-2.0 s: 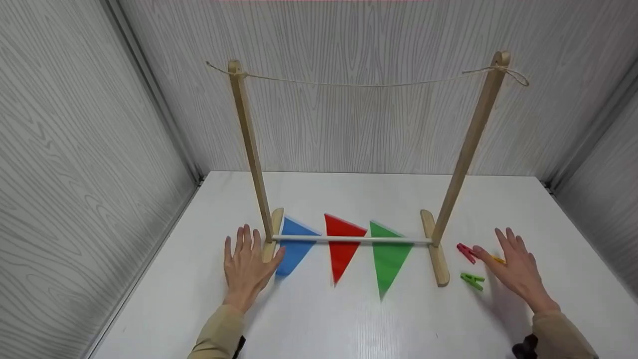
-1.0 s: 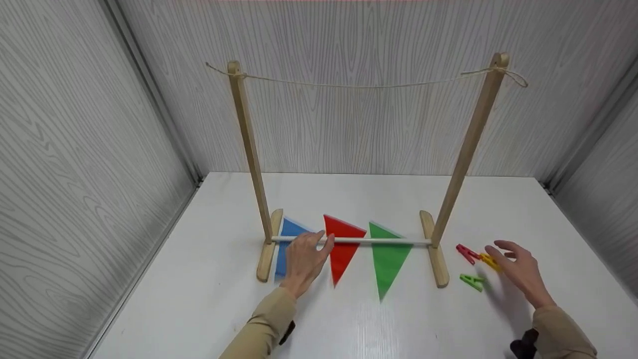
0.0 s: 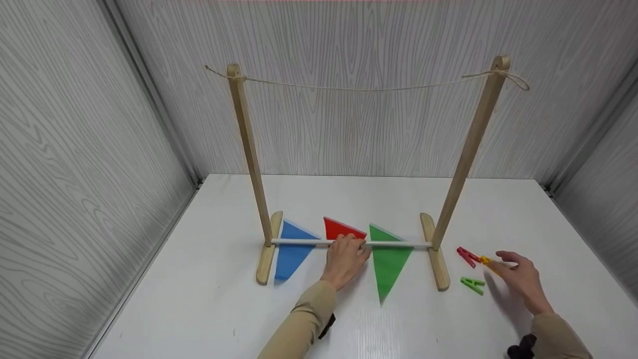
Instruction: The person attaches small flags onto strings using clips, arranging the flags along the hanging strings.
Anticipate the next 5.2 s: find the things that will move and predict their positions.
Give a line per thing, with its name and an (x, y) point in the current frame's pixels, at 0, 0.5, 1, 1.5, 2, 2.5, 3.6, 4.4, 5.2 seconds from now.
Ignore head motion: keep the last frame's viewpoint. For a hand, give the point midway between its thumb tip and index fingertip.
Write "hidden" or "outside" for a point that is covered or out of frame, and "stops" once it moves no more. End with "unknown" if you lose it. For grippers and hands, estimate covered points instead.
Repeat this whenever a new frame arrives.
green triangular flag: (388, 259) (388, 259) (388, 259) (388, 259) (386, 265) (384, 270) (379, 282) (377, 288) (384, 288)
left hand: (364, 241) (373, 247) (377, 251) (375, 255) (372, 257) (371, 258) (368, 254) (371, 254) (367, 250)
right hand: (488, 252) (489, 256) (489, 256) (489, 257) (491, 260) (496, 264) stops

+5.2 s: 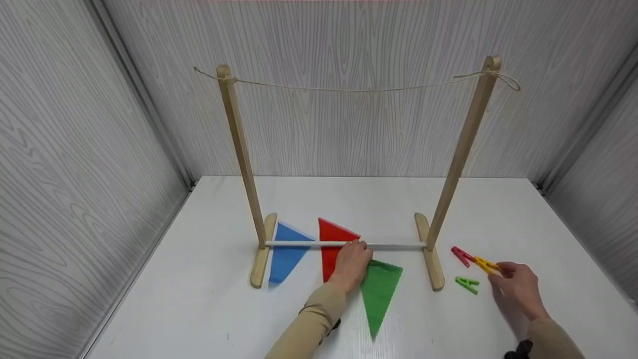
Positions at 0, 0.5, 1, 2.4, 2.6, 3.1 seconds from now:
green triangular flag: (379, 289) (394, 280) (394, 269) (388, 229) (390, 231) (395, 209)
yellow clothespin: (486, 264) (486, 263) (484, 260) (483, 228) (481, 218) (476, 197)
left hand: (362, 251) (366, 251) (367, 245) (354, 211) (356, 207) (359, 191)
right hand: (491, 265) (489, 261) (485, 256) (489, 220) (488, 210) (485, 191)

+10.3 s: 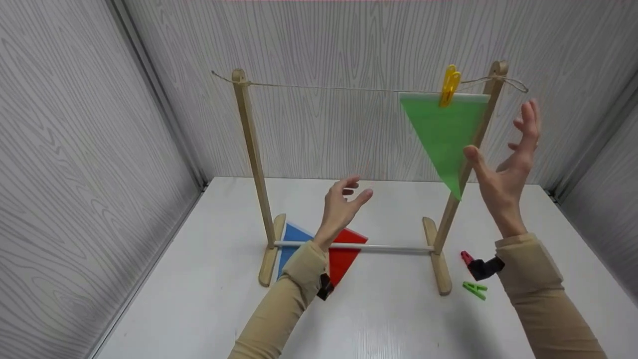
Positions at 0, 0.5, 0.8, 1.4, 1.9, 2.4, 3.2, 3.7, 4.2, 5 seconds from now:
red triangular flag: (344, 252) (344, 252) (344, 252) (344, 252) (344, 252) (343, 252) (346, 253) (350, 262) (354, 268) (357, 270)
left hand: (362, 181) (344, 216) (341, 235) (337, 249) (331, 250) (331, 253) (331, 255) (324, 257) (336, 254) (347, 256)
right hand: (493, 125) (489, 187) (484, 218) (483, 255) (479, 265) (480, 274) (478, 282) stops

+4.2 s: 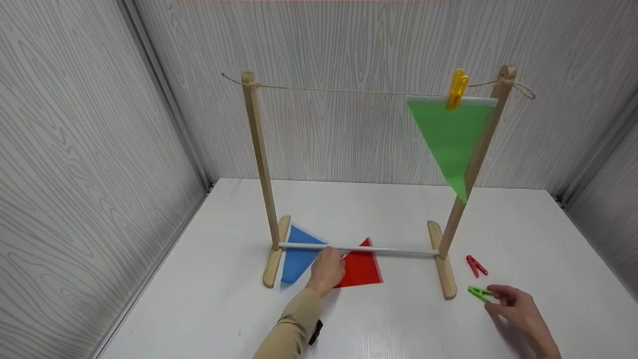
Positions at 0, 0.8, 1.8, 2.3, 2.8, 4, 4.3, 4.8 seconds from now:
red triangular flag: (359, 270) (361, 272) (347, 279) (344, 282) (341, 274) (347, 262) (345, 262) (341, 262)
green clothespin: (481, 293) (481, 294) (481, 293) (481, 293) (483, 285) (473, 272) (468, 271) (463, 268)
left hand: (340, 256) (352, 258) (341, 257) (343, 253) (339, 246) (339, 235) (337, 231) (332, 226)
right hand: (482, 289) (482, 290) (482, 289) (481, 288) (483, 280) (474, 263) (469, 261) (463, 257)

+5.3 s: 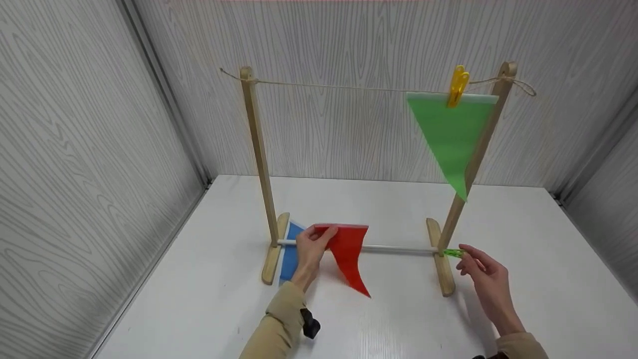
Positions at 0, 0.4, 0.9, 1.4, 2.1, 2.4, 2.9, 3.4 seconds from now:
red triangular flag: (348, 248) (351, 242) (352, 228) (356, 222) (365, 205) (367, 200) (367, 190) (370, 174)
green clothespin: (454, 253) (442, 240) (432, 221) (429, 205) (421, 178) (423, 169) (421, 145) (413, 125)
left hand: (330, 221) (331, 216) (334, 206) (338, 197) (341, 179) (341, 174) (341, 160) (342, 149)
right hand: (455, 244) (446, 232) (436, 215) (433, 199) (426, 172) (428, 160) (424, 136) (415, 113)

